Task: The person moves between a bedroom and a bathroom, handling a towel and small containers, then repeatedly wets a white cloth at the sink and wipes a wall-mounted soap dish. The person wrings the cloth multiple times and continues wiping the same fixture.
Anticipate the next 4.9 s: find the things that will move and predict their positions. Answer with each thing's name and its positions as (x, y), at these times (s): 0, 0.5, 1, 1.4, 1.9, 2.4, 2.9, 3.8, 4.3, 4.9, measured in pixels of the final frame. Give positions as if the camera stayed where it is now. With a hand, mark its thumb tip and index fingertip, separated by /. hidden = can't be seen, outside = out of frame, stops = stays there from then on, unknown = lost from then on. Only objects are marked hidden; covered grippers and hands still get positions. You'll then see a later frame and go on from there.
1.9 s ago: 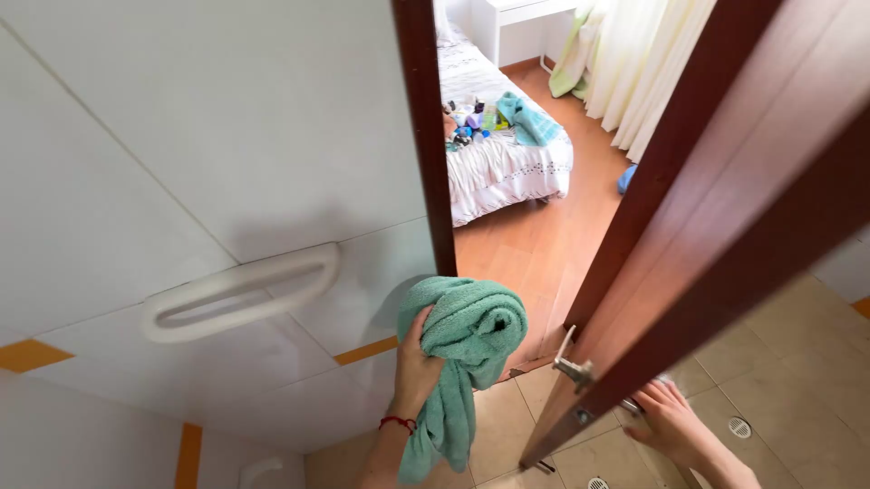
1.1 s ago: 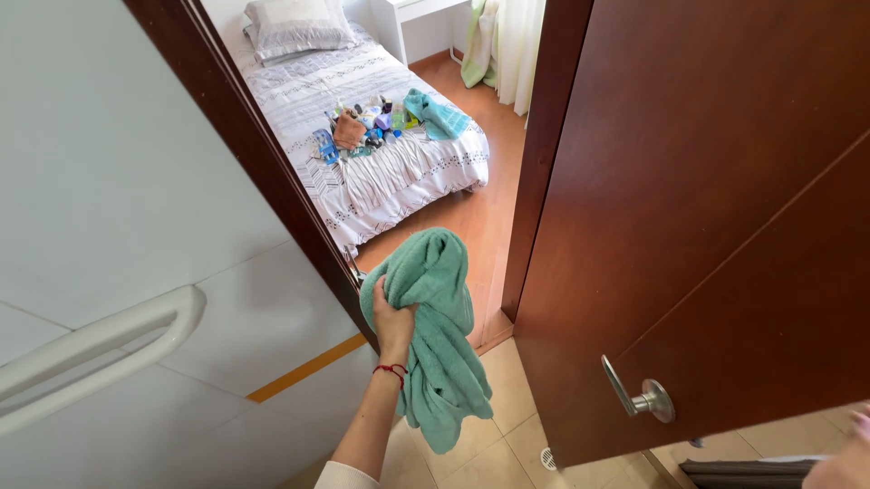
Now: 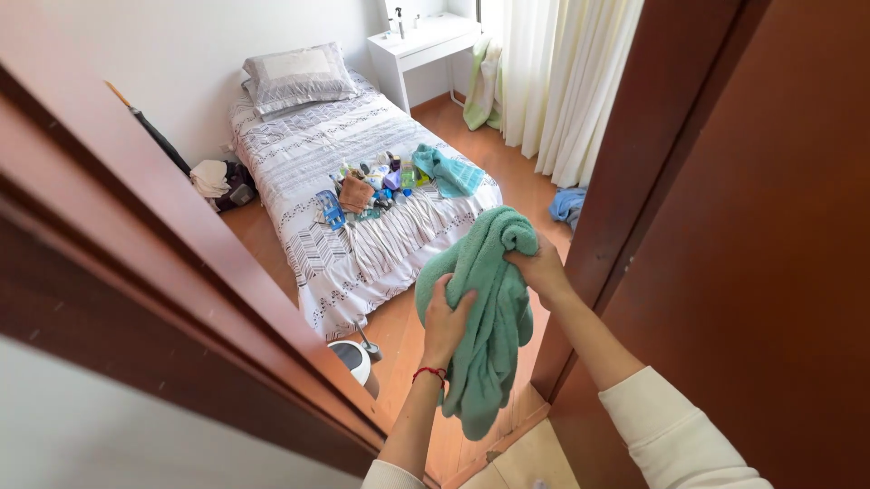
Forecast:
green towel: (483, 310) (496, 301) (485, 254) (491, 217) (502, 193) (483, 160) (503, 148) hidden hidden hidden
left hand: (476, 295)/(453, 275) (500, 296)/(459, 256) (478, 242)/(472, 216) (497, 209)/(489, 179) (448, 212)/(441, 208) (432, 212)/(425, 209) (419, 192)/(412, 189) (435, 306)/(422, 315) outside outside
right hand: (502, 252)/(505, 231) (498, 244)/(500, 221) (498, 253)/(501, 210) (499, 214)/(505, 197) (507, 177)/(508, 176) (489, 138)/(502, 125) (452, 147)/(452, 142) (405, 309)/(397, 322) outside outside

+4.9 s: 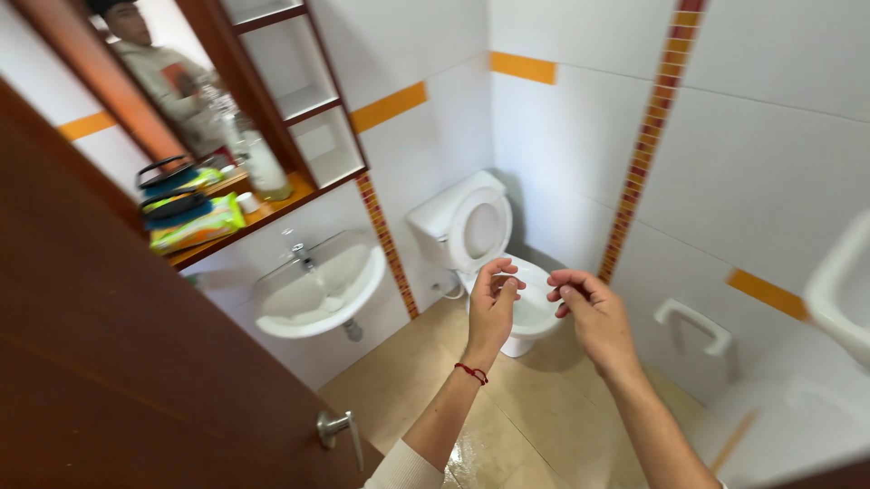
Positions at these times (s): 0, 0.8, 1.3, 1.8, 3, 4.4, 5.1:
green soap bar: hidden (226, 224) hidden hidden (187, 273) (203, 258) (209, 245)
left hand: (512, 281)/(510, 262) (404, 239)/(396, 229) (305, 254)/(301, 250) (266, 278)/(261, 278) (214, 271)/(196, 269) (199, 281)/(209, 282) (198, 273)/(198, 279)
right hand: (563, 287)/(549, 280) (426, 176)/(416, 174) (322, 200)/(316, 202) (288, 258)/(279, 252) (207, 276)/(197, 272) (214, 277)/(208, 275) (212, 267)/(204, 266)

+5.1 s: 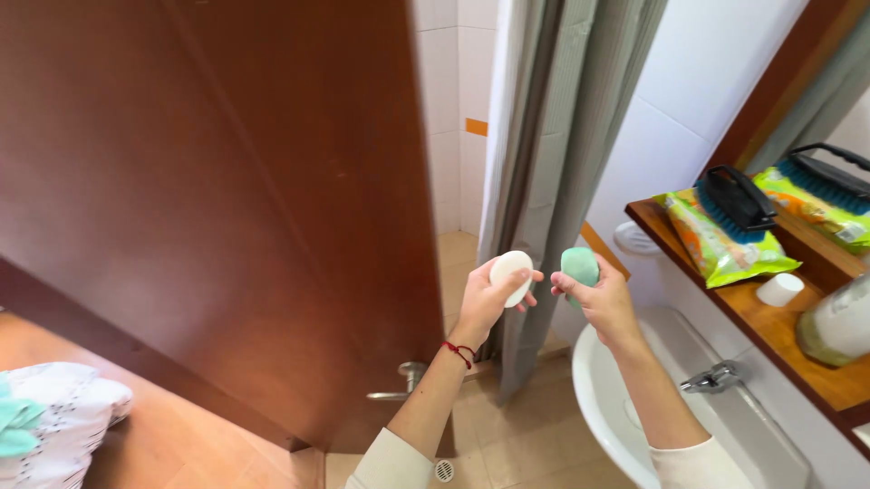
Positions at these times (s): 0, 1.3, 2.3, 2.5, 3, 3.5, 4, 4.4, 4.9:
white oval soap bar: (511, 277) outside outside outside outside outside outside outside outside
green soap bar: (579, 272) outside outside outside outside outside outside outside outside
left hand: (523, 269)/(526, 267) (116, 441)/(96, 434) (4, 477)/outside (14, 443)/outside outside outside outside outside outside
right hand: (558, 277)/(564, 266) (147, 397)/(150, 381) (19, 433)/(28, 420) (35, 414)/(44, 403) (19, 368)/(26, 361) outside outside/(2, 431) (5, 465)/(18, 456) (3, 477)/(12, 466)

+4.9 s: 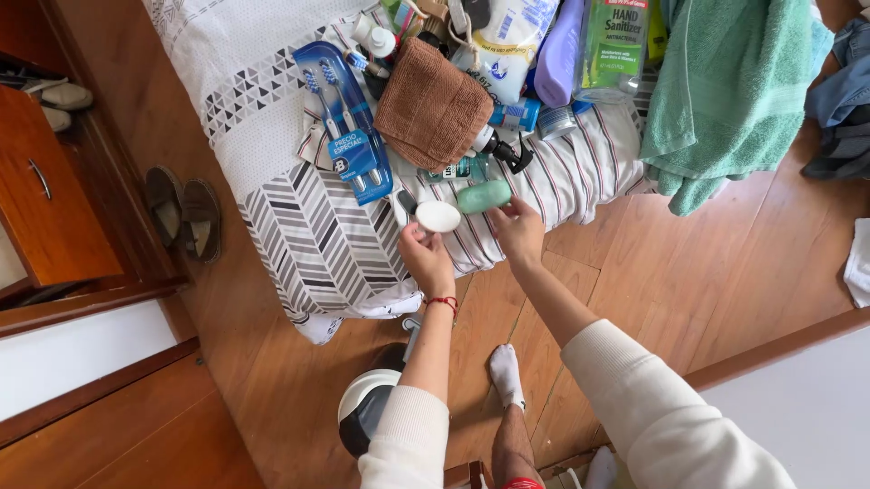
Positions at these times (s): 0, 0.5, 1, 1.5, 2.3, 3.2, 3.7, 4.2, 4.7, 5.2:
white oval soap bar: (438, 216) outside outside outside hidden hidden hidden hidden hidden hidden
green soap bar: (484, 197) outside outside outside hidden hidden hidden hidden hidden hidden
left hand: (437, 235)/(419, 222) (480, 278)/(474, 266) (618, 360)/(602, 331) unknown
right hand: (493, 210)/(505, 197) (531, 261)/(537, 252) (742, 422)/(727, 387) unknown

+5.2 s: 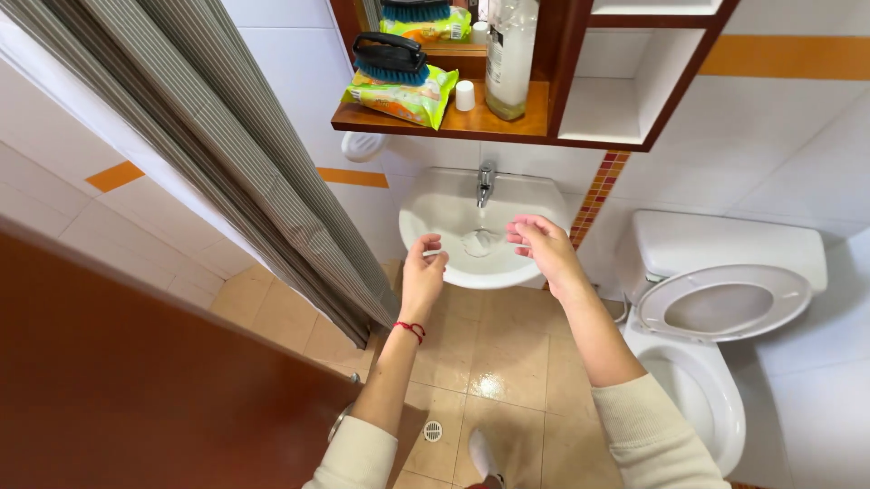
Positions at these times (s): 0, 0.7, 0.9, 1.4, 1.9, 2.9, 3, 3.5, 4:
dark wooden door with metal handle: (136, 387) (136, 387) (136, 387) (147, 468) outside outside outside stops
left hand: (446, 255)/(441, 239) (382, 218)/(373, 206) (320, 231)/(304, 230) (272, 296)/(235, 318) (306, 311)/(274, 330) (308, 246)/(290, 239) (312, 224)/(295, 216) (308, 178)/(292, 169) (253, 263)/(231, 252)
right hand: (523, 226)/(513, 221) (470, 188)/(467, 190) (459, 189)/(455, 193) (437, 217)/(432, 220) (418, 217)/(410, 222) (365, 188)/(355, 193) (367, 183)/(357, 188) (373, 143)/(364, 146) (324, 114)/(315, 115)

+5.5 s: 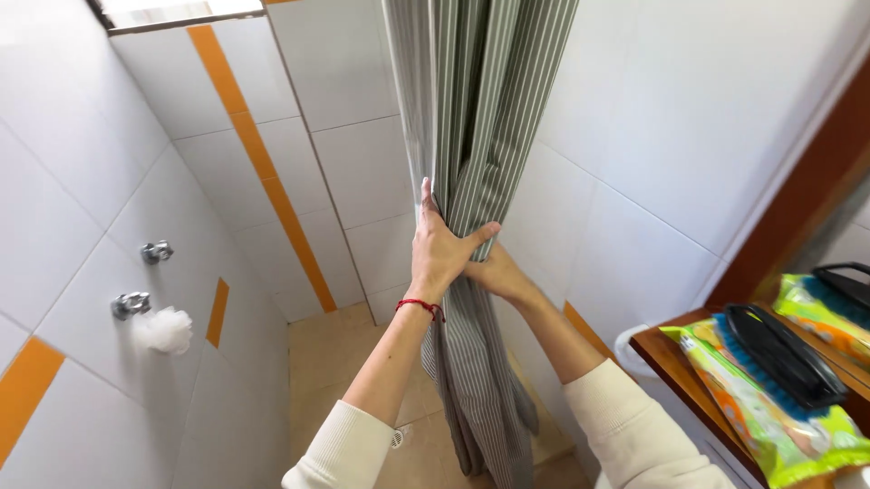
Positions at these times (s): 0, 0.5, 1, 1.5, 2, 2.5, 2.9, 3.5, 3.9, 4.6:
gray striped shower curtain: (469, 224) (244, 237) (46, 303) outside outside stops
left hand: (495, 225)/(419, 182) (244, 240)/(226, 240) (44, 295)/(30, 299) outside (245, 337)/(238, 327) (388, 483)/(394, 471) outside outside outside outside
right hand: (456, 260)/(454, 234) (325, 264)/(324, 238) (238, 288)/(245, 269) (267, 302)/(276, 283) (369, 327)/(376, 304) (503, 458)/(506, 421) outside outside outside outside

